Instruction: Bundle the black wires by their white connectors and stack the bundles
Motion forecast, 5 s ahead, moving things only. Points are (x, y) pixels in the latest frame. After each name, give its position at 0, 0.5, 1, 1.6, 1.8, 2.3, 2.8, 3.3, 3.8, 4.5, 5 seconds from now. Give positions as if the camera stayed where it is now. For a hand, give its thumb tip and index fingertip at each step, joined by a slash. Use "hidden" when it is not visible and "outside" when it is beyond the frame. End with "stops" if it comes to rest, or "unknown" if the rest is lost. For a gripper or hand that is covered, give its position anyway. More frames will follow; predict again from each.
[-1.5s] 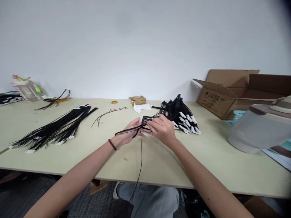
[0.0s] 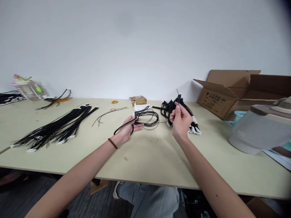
black wire bundle with white connectors: (140, 119) (142, 121) (142, 120) (142, 121) (142, 121) (143, 121) (144, 123) (145, 123) (149, 128) (178, 100) (186, 109)
left hand: (137, 119)/(136, 120) (140, 119)/(140, 121) (141, 119)/(138, 122) (140, 119)/(138, 122) (140, 119)/(138, 122) (142, 120)/(140, 123) (145, 122)/(142, 126) (144, 121)/(143, 125) (136, 118)/(137, 120) (140, 122)/(143, 118) (140, 123)/(144, 122)
right hand: (177, 106)/(173, 102) (149, 123)/(149, 126) (149, 124)/(149, 128) (150, 124)/(149, 127) (149, 124)/(149, 127) (149, 124)/(149, 128) (149, 125)/(148, 128) (148, 124)/(148, 123) (150, 127)/(146, 124) (179, 105)/(174, 101) (176, 110)/(177, 103)

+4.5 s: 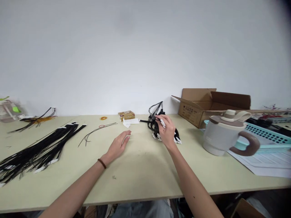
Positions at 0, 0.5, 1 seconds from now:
black wire bundle with white connectors: (158, 117) (166, 123) (169, 123)
left hand: (129, 138)/(132, 133) (129, 139)/(132, 137) (87, 133)/(90, 131)
right hand: (159, 120)/(155, 117) (159, 124)/(159, 118) (154, 127)/(151, 120)

